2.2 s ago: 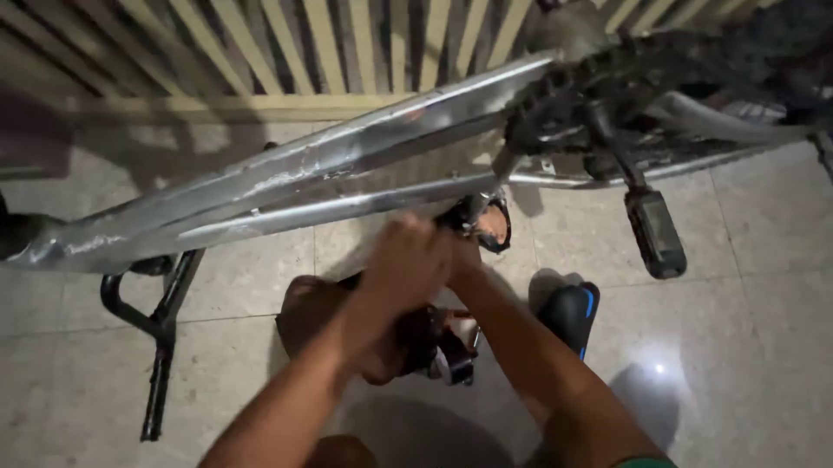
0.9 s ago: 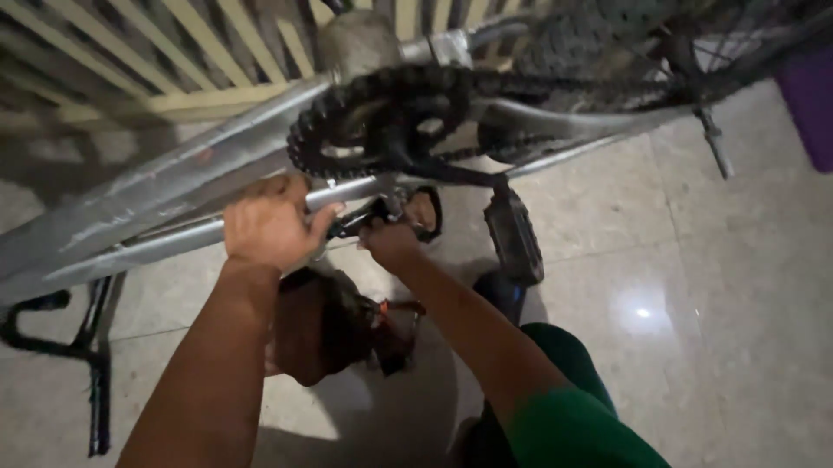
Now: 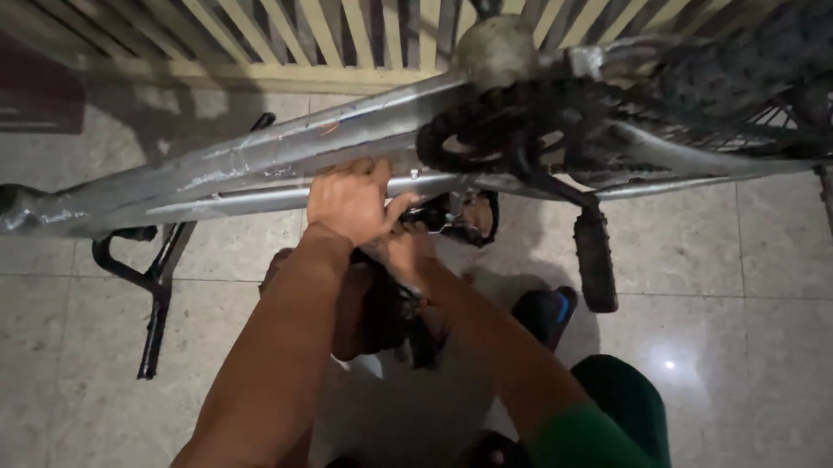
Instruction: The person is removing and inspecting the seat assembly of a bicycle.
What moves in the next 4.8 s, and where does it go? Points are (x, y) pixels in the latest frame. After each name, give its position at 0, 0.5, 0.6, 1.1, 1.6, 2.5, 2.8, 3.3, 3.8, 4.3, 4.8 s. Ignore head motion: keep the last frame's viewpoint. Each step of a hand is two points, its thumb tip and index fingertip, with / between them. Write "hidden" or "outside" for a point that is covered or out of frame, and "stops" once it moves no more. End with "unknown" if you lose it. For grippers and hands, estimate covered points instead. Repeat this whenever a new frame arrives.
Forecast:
metal wrench: (419, 226) hidden hidden hidden (483, 241) (485, 240) (484, 237) (463, 248) (484, 243) (441, 244) (514, 211)
left hand: (415, 196)/(382, 174) (429, 199)/(399, 172) (432, 197)/(405, 166) (427, 193)/(400, 164) (429, 189)/(401, 158) (426, 189)/(396, 159) (429, 190)/(400, 158) (434, 193)/(406, 164) (427, 194)/(399, 171) (421, 193)/(395, 164) (417, 190)/(387, 161)
right hand: (379, 247)/(381, 236) (349, 239)/(352, 211) (348, 238)/(352, 208) (385, 246)/(386, 238) (490, 234)/(479, 225) (484, 224)/(468, 225) (488, 221)/(467, 228) (464, 240)/(455, 236) (479, 233)/(477, 233) (436, 252)/(425, 251) (506, 227)/(500, 216)

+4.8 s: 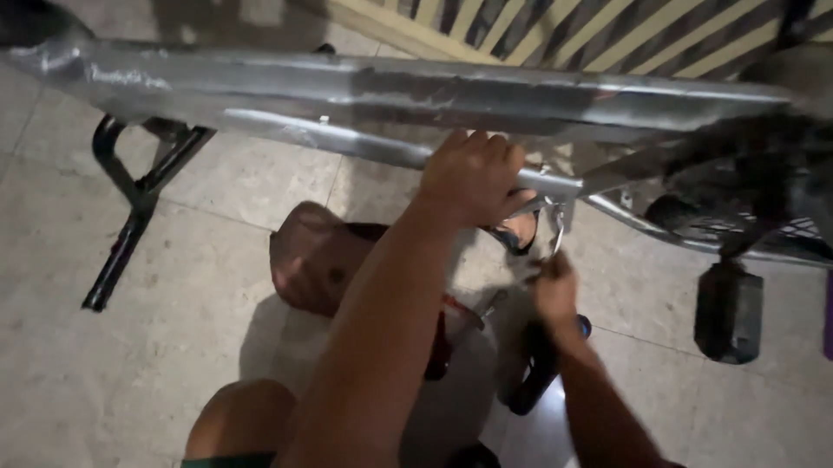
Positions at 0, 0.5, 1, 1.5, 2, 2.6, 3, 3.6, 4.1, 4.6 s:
metal wrench: (557, 247) hidden hidden hidden hidden hidden (578, 214) (551, 212) hidden hidden
left hand: (527, 197)/(509, 158) (524, 192)/(505, 154) (521, 189)/(496, 160) (525, 194)/(504, 156) (532, 195)/(507, 153) (538, 188)/(518, 142) (530, 186)/(504, 148) stops
right hand: (544, 260)/(540, 248) (556, 206)/(562, 193) (543, 194)/(549, 172) (541, 190)/(540, 165) (574, 173)/(555, 173) (574, 182)/(562, 190) (588, 196)/(580, 208) (549, 190)/(540, 196) (539, 176)/(539, 167) (537, 173)/(534, 163)

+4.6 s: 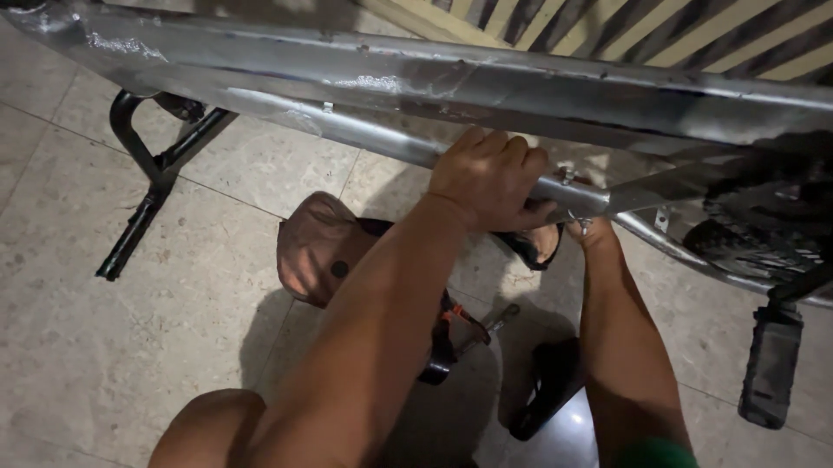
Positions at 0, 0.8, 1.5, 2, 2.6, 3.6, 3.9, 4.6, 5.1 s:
right hand: (555, 192)/(553, 181) (569, 213)/(580, 203) (604, 207)/(593, 192) (573, 182)/(575, 172) (566, 187)/(566, 178) (559, 195)/(565, 181) (573, 182)/(567, 174) (584, 222)/(583, 220) (610, 190)/(599, 184)

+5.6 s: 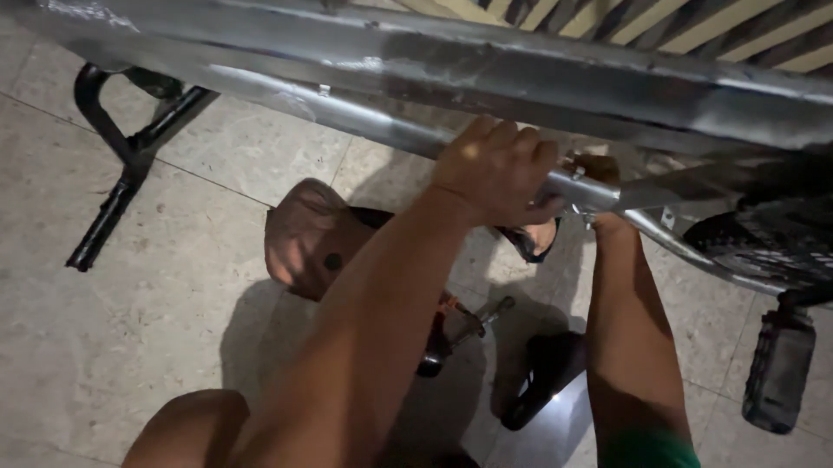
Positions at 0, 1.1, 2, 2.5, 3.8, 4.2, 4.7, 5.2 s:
left hand: (560, 198)/(531, 155) (553, 193)/(533, 145) (555, 198)/(533, 146) (558, 204)/(538, 158) (553, 192)/(532, 141) (545, 185)/(523, 140) (546, 193)/(529, 145) (550, 188)/(531, 146)
right hand: (604, 184)/(591, 179) (591, 171)/(587, 172) (584, 211)/(596, 199) (576, 185)/(577, 181) (582, 201)/(568, 200) (582, 209)/(570, 206) (602, 201)/(599, 194) (583, 195)/(579, 184)

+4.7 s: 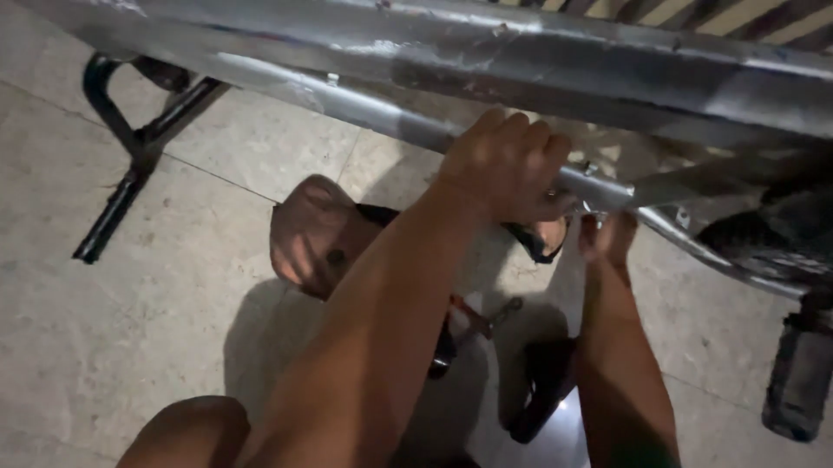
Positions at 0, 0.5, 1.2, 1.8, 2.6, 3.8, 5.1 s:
left hand: (568, 197)/(548, 147) (571, 191)/(549, 147) (575, 192)/(546, 140) (570, 189)/(544, 144) (566, 193)/(549, 137) (580, 175)/(572, 121) (493, 237)/(508, 185)
right hand: (618, 195)/(615, 188) (598, 191)/(594, 179) (610, 182)/(606, 173) (621, 178)/(612, 169) (609, 178)/(598, 168) (598, 233)/(595, 222) (604, 237)/(596, 233)

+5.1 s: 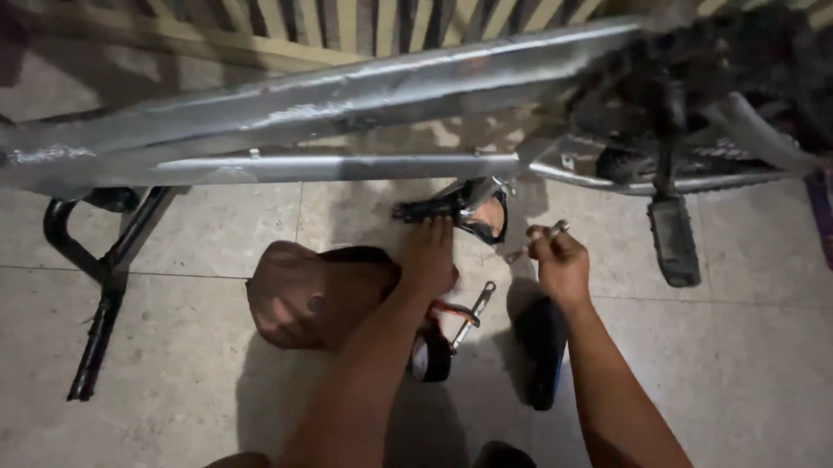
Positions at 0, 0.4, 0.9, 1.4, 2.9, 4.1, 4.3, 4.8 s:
metal wrench: (539, 239) (520, 246) (536, 224) (516, 225) (506, 237) (497, 225) (492, 234) (486, 223)
left hand: (449, 264)/(445, 217) (450, 268)/(451, 224) (453, 279)/(451, 229) (459, 276)/(454, 226) (459, 280)/(463, 230) (454, 275)/(458, 227) (454, 272)/(456, 224) (454, 271)/(454, 220)
right hand: (537, 236)/(532, 234) (520, 237)/(520, 239) (550, 219)/(539, 215) (528, 217)/(526, 228) (515, 241)/(510, 235) (503, 214)/(496, 219) (495, 234)/(491, 235) (494, 214)/(487, 216)

